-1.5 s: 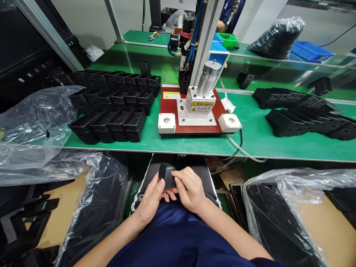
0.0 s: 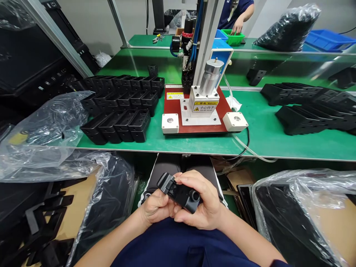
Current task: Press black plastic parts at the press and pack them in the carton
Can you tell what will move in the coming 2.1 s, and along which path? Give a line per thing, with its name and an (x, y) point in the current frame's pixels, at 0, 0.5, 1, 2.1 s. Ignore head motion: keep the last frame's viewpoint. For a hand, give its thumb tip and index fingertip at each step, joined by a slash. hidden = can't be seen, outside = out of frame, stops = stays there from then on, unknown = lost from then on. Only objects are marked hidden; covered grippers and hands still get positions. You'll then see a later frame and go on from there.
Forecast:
black plastic bracket: (180, 193) (197, 183) (205, 178) (223, 58)
right hand: (181, 221)/(184, 180) (188, 198)/(199, 176) (199, 200)/(204, 164) (230, 62)/(231, 50)

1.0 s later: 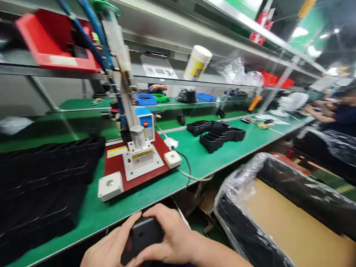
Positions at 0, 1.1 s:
black plastic bracket: (142, 237) (137, 126)
right hand: outside/(141, 220) (140, 130)/(139, 123)

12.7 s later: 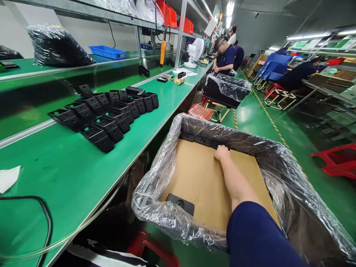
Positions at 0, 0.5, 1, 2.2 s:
black plastic bracket: hidden (212, 161) outside hidden
right hand: (215, 152)/(217, 149) (208, 159)/(214, 151) outside/(43, 253) unknown

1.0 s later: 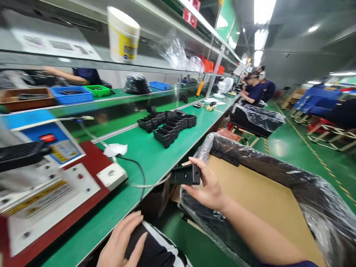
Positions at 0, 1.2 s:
black plastic bracket: (185, 175) outside
left hand: (137, 237)/(134, 215) outside
right hand: (184, 186)/(190, 161) outside

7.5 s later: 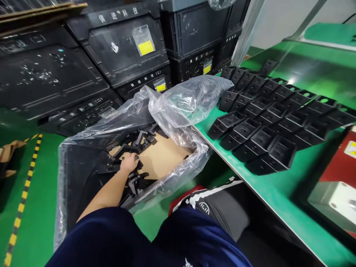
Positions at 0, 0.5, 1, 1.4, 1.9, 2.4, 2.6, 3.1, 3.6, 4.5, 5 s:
black plastic bracket: hidden hidden (146, 144) outside outside outside outside outside outside outside outside

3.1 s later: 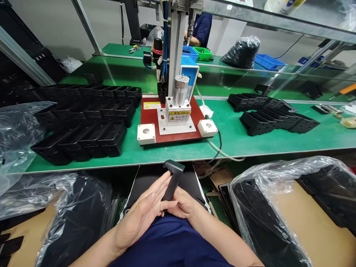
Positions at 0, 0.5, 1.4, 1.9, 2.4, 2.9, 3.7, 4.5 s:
black plastic bracket: (172, 179) (174, 180) (161, 183) (160, 185) (169, 204) (168, 191) (164, 195) (163, 195)
left hand: (151, 189)/(169, 174) (146, 200)/(167, 177) (131, 181)/(155, 175) (133, 185)/(157, 174) (148, 215)/(167, 190) (166, 209)/(162, 185) (151, 198)/(152, 182) (143, 178)/(153, 178)
right hand: (175, 192)/(160, 193) (175, 196)/(163, 194) (165, 192)/(170, 188) (170, 191)/(169, 189) (173, 189)/(169, 184) (184, 185)/(176, 179) (184, 191)/(180, 183) (163, 206)/(175, 171)

